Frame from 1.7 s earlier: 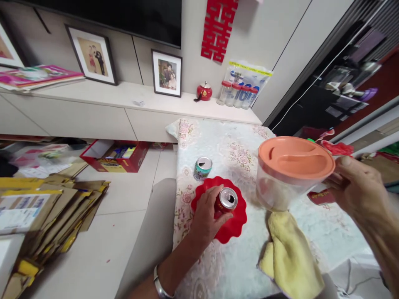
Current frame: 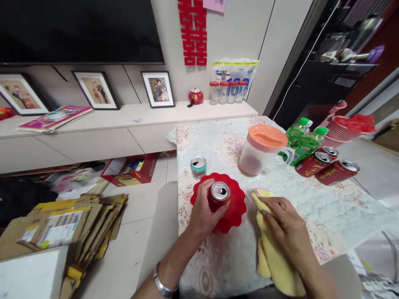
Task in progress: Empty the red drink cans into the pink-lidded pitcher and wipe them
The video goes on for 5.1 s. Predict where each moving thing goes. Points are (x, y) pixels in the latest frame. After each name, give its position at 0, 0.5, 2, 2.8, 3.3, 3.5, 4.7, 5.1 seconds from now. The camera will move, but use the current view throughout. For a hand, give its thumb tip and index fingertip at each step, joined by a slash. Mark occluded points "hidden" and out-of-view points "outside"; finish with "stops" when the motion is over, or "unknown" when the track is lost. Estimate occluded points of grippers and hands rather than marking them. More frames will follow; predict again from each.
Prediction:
red drink can: (218, 198) (219, 198) (222, 198) (222, 197) (224, 200) (223, 199) (222, 204) (221, 206)
yellow cloth: (274, 245) (249, 215) (250, 225) (246, 235) (247, 234) (246, 239) (246, 243) (247, 248)
left hand: (227, 203)/(216, 183) (230, 206)/(217, 185) (229, 205)/(220, 181) (233, 203)/(221, 183) (231, 208)/(224, 186) (234, 206)/(223, 187) (230, 214)/(226, 188) (228, 215)/(228, 191)
right hand: (267, 210)/(259, 198) (242, 196)/(230, 193) (250, 202)/(238, 193) (235, 207)/(226, 203) (240, 205)/(232, 201) (238, 210)/(226, 203) (241, 212)/(230, 207) (243, 216)/(233, 213)

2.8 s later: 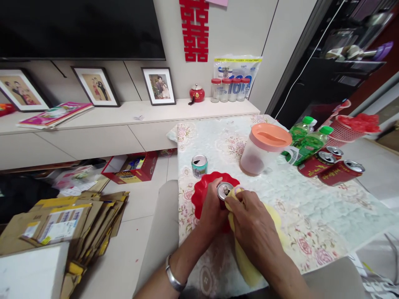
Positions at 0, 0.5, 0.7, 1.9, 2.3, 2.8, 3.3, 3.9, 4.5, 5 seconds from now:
red drink can: (224, 196) (226, 199) (225, 199) (224, 204) (223, 205) (225, 207) (226, 206) stops
yellow cloth: (249, 237) (251, 236) (250, 241) (250, 245) (252, 251) (251, 246) (249, 249) stops
left hand: (235, 203)/(223, 182) (233, 207)/(226, 185) (236, 206)/(225, 186) (232, 214)/(228, 187) (229, 215)/(230, 191) (234, 218)/(230, 193) (235, 215)/(229, 191) (235, 217)/(228, 189) (235, 216)/(228, 192) (231, 216)/(225, 189)
right hand: (237, 208)/(228, 203) (242, 205)/(234, 201) (240, 211)/(228, 202) (243, 212)/(232, 206) (245, 217)/(235, 213) (247, 215)/(237, 209) (245, 218)/(232, 209) (243, 220)/(231, 210) (241, 220)/(229, 210) (244, 214)/(236, 201)

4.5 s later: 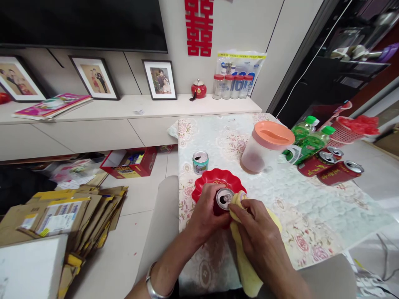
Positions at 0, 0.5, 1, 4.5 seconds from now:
red drink can: (223, 203) (223, 202) (221, 201) (232, 212)
left hand: (234, 212)/(228, 189) (231, 213)/(226, 185) (236, 210)/(223, 186) (251, 225)/(230, 187)
right hand: (241, 216)/(230, 206) (244, 211)/(237, 198) (240, 210)/(234, 196) unknown

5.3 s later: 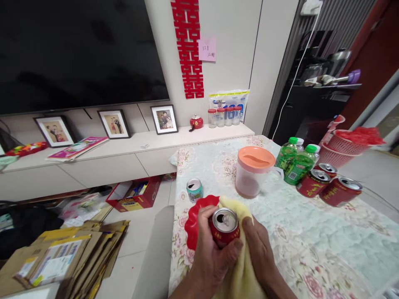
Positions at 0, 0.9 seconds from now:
yellow cloth: (242, 253) (241, 243)
left hand: (241, 239)/(218, 210) (236, 237)/(222, 203)

